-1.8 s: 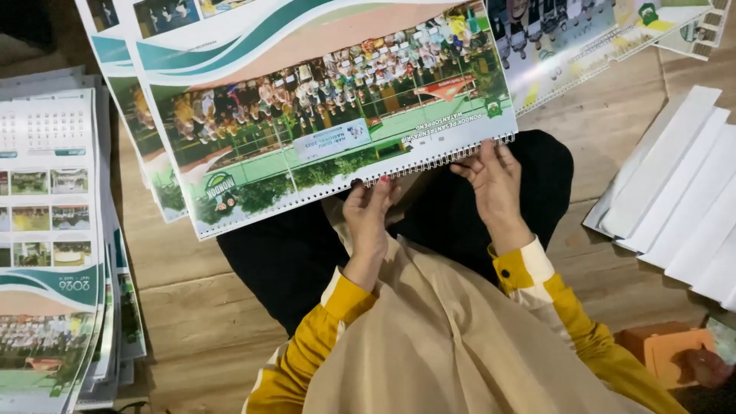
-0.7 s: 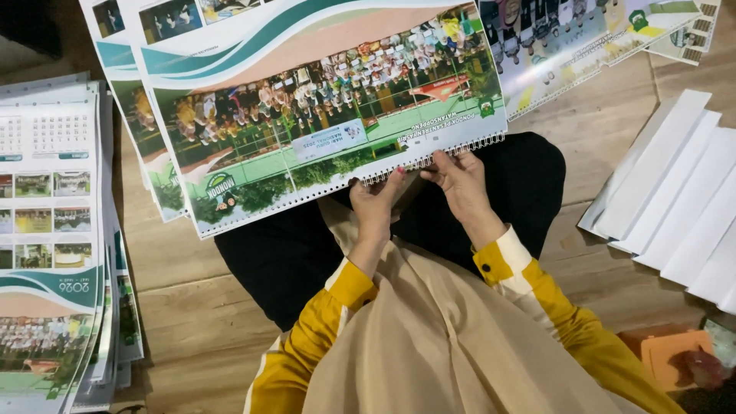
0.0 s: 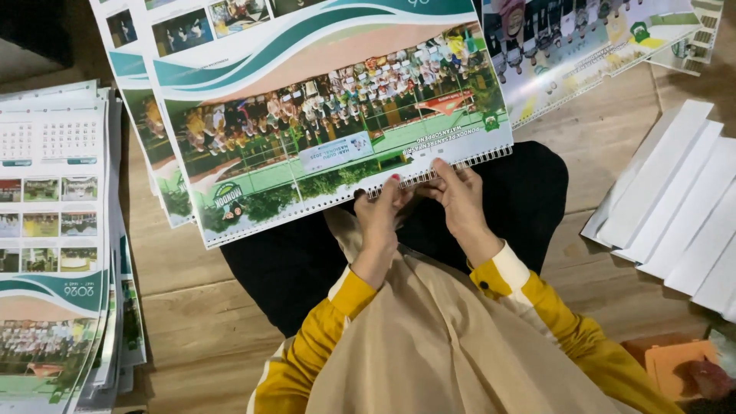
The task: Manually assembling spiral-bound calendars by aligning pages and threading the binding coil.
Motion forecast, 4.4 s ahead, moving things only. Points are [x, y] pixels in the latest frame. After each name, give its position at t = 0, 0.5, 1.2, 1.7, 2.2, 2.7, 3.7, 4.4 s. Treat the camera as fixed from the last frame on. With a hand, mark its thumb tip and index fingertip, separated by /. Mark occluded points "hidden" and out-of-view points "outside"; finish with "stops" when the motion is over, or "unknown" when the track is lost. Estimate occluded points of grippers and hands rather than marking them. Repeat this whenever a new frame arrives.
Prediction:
left hand: [396, 175]/[372, 190] [390, 182]/[378, 193] [398, 179]/[390, 185] [391, 178]/[377, 190] [406, 171]/[404, 179] [408, 167]/[403, 181] [402, 161]/[392, 173] [414, 167]/[406, 173]
right hand: [433, 160]/[440, 168] [444, 168]/[451, 174] [431, 171]/[432, 172] [441, 168]/[440, 168] [455, 165]/[453, 166] [465, 154]/[463, 166] [457, 153]/[460, 162] [443, 156]/[442, 157]

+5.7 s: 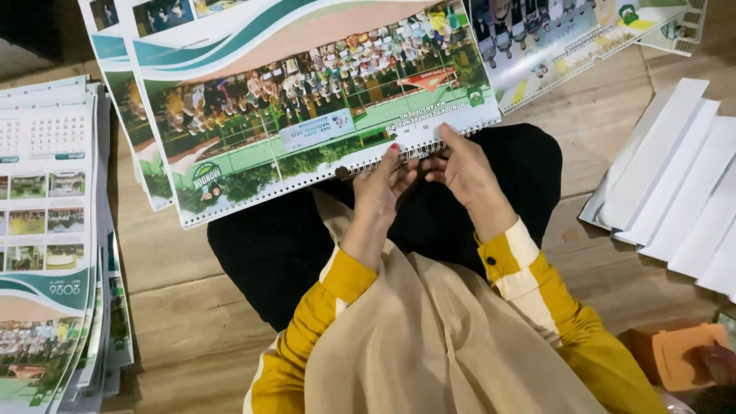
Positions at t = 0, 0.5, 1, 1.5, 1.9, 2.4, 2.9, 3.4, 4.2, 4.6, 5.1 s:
green and white calendar page set: [306, 90] [301, 82] [304, 82] [310, 91] [308, 93] [302, 87] [305, 85] [314, 73] [308, 24] outside outside
white wire binding coil: [428, 147] [420, 152] [426, 148] [441, 141] [446, 147] hidden hidden hidden hidden hidden hidden
left hand: [397, 145]/[396, 164] [394, 152]/[392, 162] [380, 149]/[368, 167] [366, 151]/[361, 164] [377, 164]/[367, 172] [367, 166]/[371, 165] [351, 173]/[352, 174] [265, 221]/[284, 203] [165, 78]/[159, 76] outside [3, 20]/outside
right hand: [442, 127]/[436, 141] [439, 142]/[434, 153] [427, 141]/[430, 153] [409, 143]/[423, 150] [411, 153]/[414, 162] [628, 144]/[624, 141] [489, 123]/[500, 93] [493, 123]/[498, 113] outside outside outside

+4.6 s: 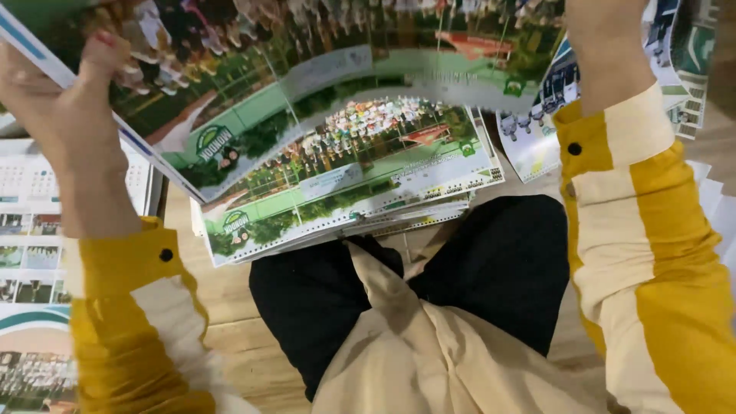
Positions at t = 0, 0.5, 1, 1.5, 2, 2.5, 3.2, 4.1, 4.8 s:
green and white calendar page set: [305, 58] [284, 79] [319, 118] [345, 155] [352, 155] [352, 154] [356, 160] stops
white wire binding coil: hidden hidden hidden hidden hidden hidden [504, 229] [468, 216] [465, 215]
left hand: [100, 43]/[6, 28] [109, 108]/[7, 123] [156, 125]/[92, 90] [236, 191]/[215, 172] [317, 221]/[310, 212] [419, 234]/[418, 234] [451, 256]/[446, 243] [404, 233]/[402, 234] [402, 233]/[398, 239]
right hand: [487, 35]/[491, 25] [512, 12]/outside [519, 75]/[556, 21] [471, 129]/[484, 111] [574, 255]/[587, 241] [590, 300]/[594, 282] [473, 241]/[473, 232] [482, 213]/[473, 217] [478, 206]/[474, 221]

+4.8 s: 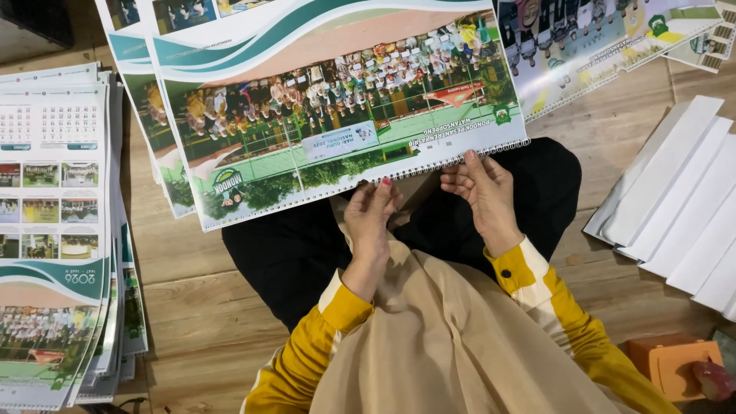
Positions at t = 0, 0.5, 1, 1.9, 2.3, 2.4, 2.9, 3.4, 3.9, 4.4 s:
white wire binding coil: [455, 160] [455, 159] [453, 160] [441, 161] [446, 159] [446, 157] [444, 157] [445, 160] [447, 159] [437, 162]
left hand: [386, 180]/[383, 187] [384, 181]/[380, 186] [384, 177]/[379, 185] [382, 174]/[378, 184] [383, 170]/[378, 181] [382, 168]/[377, 180] [391, 167]/[378, 179] [405, 166]/[398, 176] [401, 171]/[384, 175] [399, 170]/[385, 181]
right hand: [470, 150]/[465, 167] [468, 150]/[464, 168] [476, 147]/[471, 161] [486, 143]/[483, 155] [459, 153]/[462, 159] [456, 151]/[460, 158] [479, 143]/[480, 148] [459, 151]/[466, 148] [448, 155]/[451, 154] [440, 163]/[438, 165]

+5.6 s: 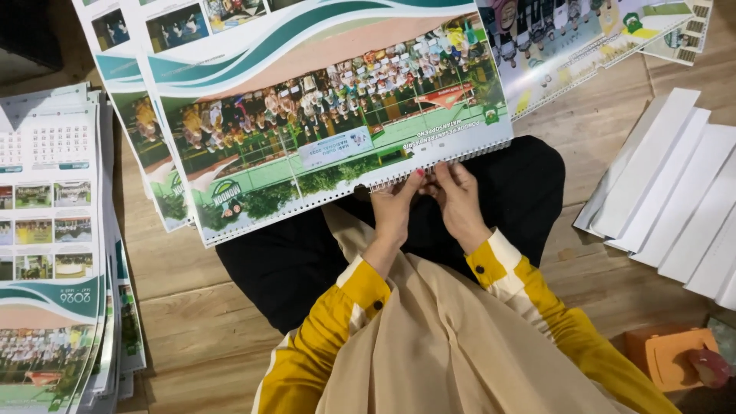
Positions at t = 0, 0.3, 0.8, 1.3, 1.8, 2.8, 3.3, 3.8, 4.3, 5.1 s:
green and white calendar page set: [323, 102] [323, 99] [320, 101] [320, 103] [321, 102] [287, 30] [278, 9] [313, 99] [317, 110] [316, 108]
white wire binding coil: [440, 166] [437, 159] [436, 163] [436, 164] [439, 160] [439, 9] outside [430, 168] stops
left hand: [424, 164]/[421, 176] [421, 164]/[422, 174] [419, 165]/[417, 172] [406, 170]/[404, 177] [405, 162]/[405, 172] [303, 51]/[342, 89] [296, 26]/[337, 58] [376, 178]/[391, 186] [387, 178]/[382, 194] [408, 169]/[399, 189]
right hand: [438, 162]/[434, 169] [436, 158]/[433, 164] [434, 159]/[439, 165] [437, 160]/[438, 164] [447, 153]/[445, 164] outside outside [481, 162]/[508, 143] [478, 149]/[473, 159] [450, 153]/[456, 170]

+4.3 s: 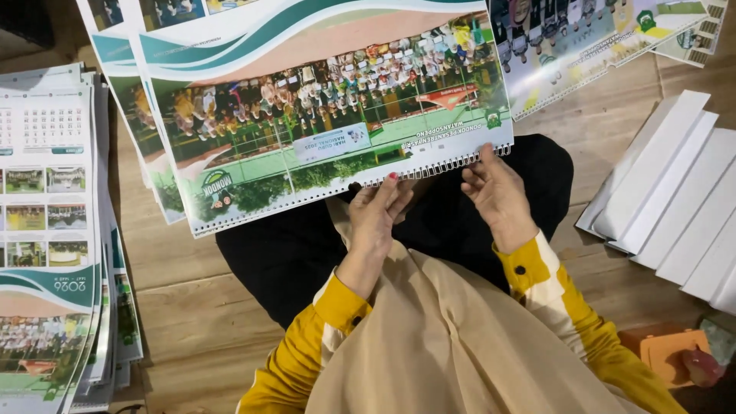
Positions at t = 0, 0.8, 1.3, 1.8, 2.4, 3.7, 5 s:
white wire binding coil: [437, 168] [438, 169] [446, 166] [447, 162] [444, 167] [450, 168] [453, 168]
left hand: [393, 172]/[387, 189] [415, 163]/[404, 184] [411, 160]/[399, 176] [395, 168]/[382, 180] [390, 166]/[384, 184] [404, 166]/[392, 186] [395, 179]/[382, 189]
right hand: [487, 144]/[481, 155] [458, 147]/[464, 165] [444, 160]/[452, 166] [428, 167]/[433, 174] [420, 175]/[421, 168] [413, 182]/[417, 162] [434, 168]/[433, 177]

